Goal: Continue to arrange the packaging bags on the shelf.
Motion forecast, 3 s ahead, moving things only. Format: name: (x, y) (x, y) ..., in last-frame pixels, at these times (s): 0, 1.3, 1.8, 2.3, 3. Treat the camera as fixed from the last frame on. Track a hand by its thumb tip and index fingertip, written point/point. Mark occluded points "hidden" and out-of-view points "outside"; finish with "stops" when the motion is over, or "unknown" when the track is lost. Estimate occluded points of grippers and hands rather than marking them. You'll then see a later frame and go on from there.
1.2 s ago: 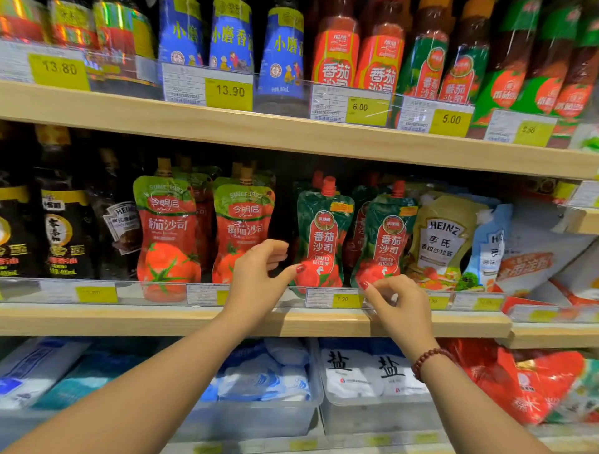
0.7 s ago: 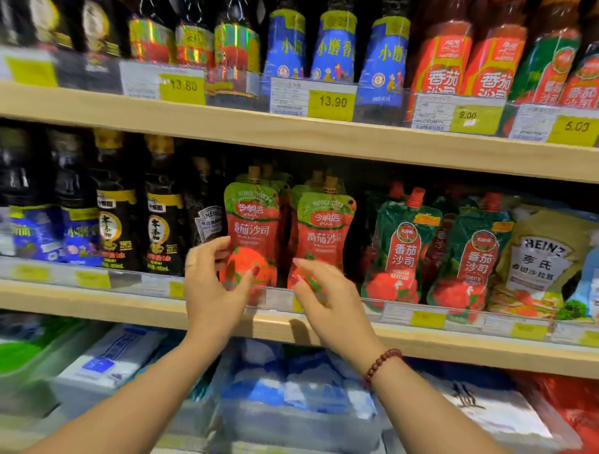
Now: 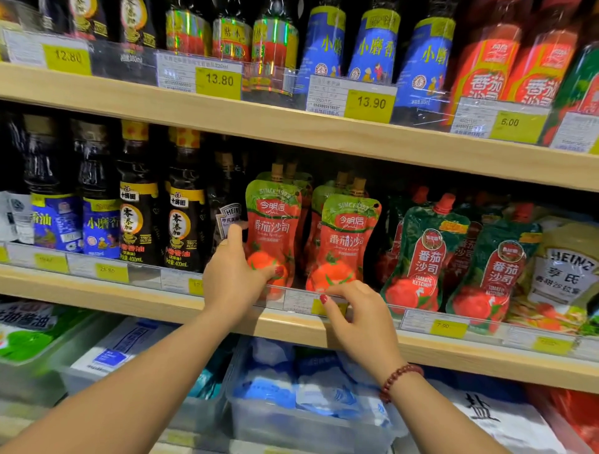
red ketchup pouch with light green top: (343, 245) (338, 241) (330, 241) (335, 243) (335, 243)
left hand: (281, 265)/(246, 234) (343, 260)/(319, 250) (338, 261)/(312, 241) (374, 279)/(352, 243) (430, 292)/(395, 263)
right hand: (324, 297)/(320, 293) (362, 319)/(362, 300) (361, 320)/(363, 300) (400, 324)/(397, 307) (469, 314)/(470, 301)

